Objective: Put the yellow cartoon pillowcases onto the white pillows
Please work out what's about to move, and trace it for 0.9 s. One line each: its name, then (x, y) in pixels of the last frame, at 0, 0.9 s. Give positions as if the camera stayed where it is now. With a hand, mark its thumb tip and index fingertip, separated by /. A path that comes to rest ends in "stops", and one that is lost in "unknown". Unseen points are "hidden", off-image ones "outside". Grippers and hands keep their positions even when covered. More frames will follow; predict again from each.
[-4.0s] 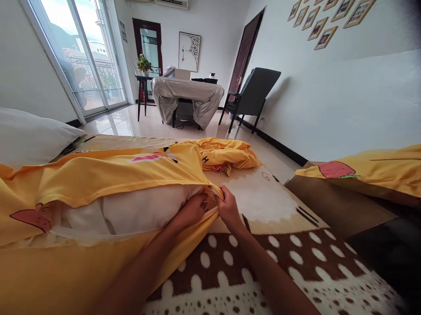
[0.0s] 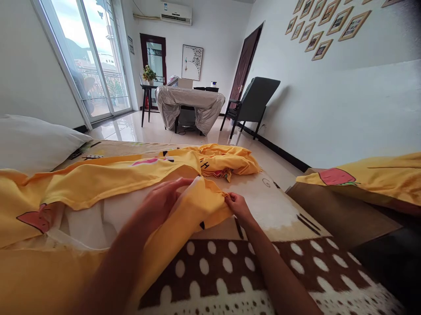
yellow cartoon pillowcase: (118, 182) (163, 198)
white pillow: (112, 220) (61, 237)
left hand: (186, 182)/(195, 182) (148, 189)/(148, 172)
right hand: (222, 195)/(221, 198) (235, 216)/(229, 218)

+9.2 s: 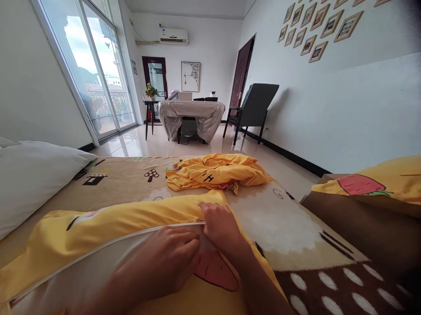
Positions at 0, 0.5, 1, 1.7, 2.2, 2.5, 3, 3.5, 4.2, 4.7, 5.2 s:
yellow cartoon pillowcase: (138, 223) (132, 223) (131, 222) (128, 226) (123, 229) (131, 223) (133, 225) (128, 228) (124, 230) (124, 230) (127, 230)
white pillow: (113, 265) (106, 269) (105, 270) (109, 271) (106, 272) (114, 259) (115, 268) (110, 272) (105, 276) (109, 273) (110, 275)
right hand: (210, 220)/(201, 213) (219, 216)/(210, 208) (208, 216)/(198, 209) (218, 208)/(209, 196) (215, 211)/(201, 196) (223, 206)/(211, 190) (220, 204)/(210, 191) (218, 205)/(208, 190) (220, 206)/(207, 193) (223, 207)/(208, 192) (224, 210)/(207, 189)

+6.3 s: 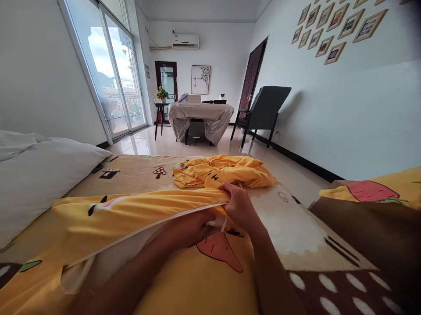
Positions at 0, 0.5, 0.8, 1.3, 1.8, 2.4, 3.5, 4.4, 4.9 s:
left hand: (215, 226)/(217, 229) (216, 225)/(218, 227) (213, 223)/(218, 224) (212, 222)/(215, 223) (210, 225)/(216, 226) (212, 226)/(222, 222) (215, 220)/(223, 214) (212, 208)/(212, 200) unknown
right hand: (226, 204)/(215, 193) (224, 202)/(210, 192) (221, 201)/(208, 192) (222, 201)/(212, 199) (220, 202)/(211, 200) (222, 203)/(213, 201) (220, 202)/(212, 202) (221, 208)/(217, 211) (216, 208)/(212, 211)

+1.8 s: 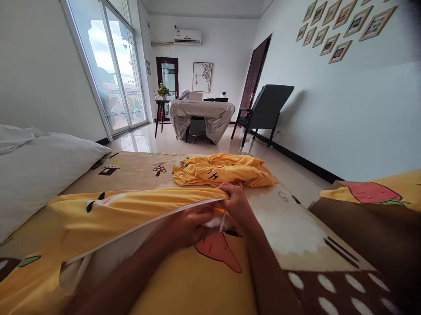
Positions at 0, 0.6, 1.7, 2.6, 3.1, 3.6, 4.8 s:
yellow cartoon pillowcase: (138, 212) (143, 210) (140, 211) (141, 212) (136, 215) (136, 215) (147, 211)
left hand: (209, 224)/(216, 225) (212, 225)/(222, 221) (215, 219)/(223, 213) (212, 206)/(211, 199) unknown
right hand: (220, 201)/(211, 198) (223, 201)/(213, 199) (220, 201)/(212, 201) (221, 207)/(217, 210) (216, 206)/(211, 210) (208, 209)/(206, 214) (233, 184)/(230, 181)

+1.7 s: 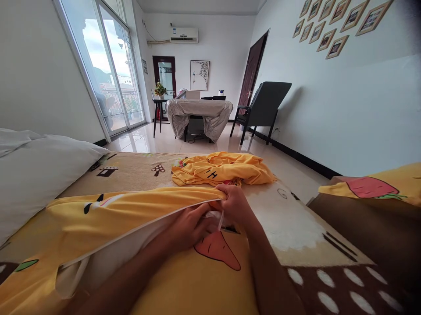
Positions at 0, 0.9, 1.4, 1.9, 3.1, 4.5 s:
yellow cartoon pillowcase: (138, 212) (139, 213) (135, 215) (134, 216) (145, 211) (90, 290)
white pillow: (122, 249) (121, 251) hidden hidden hidden outside
left hand: (214, 218)/(222, 211) (211, 205)/(210, 197) unknown
right hand: (219, 200)/(211, 200) (219, 205)/(215, 209) (214, 205)/(210, 209) (207, 208)/(205, 213) (232, 182)/(229, 180) (219, 115)/(223, 103)

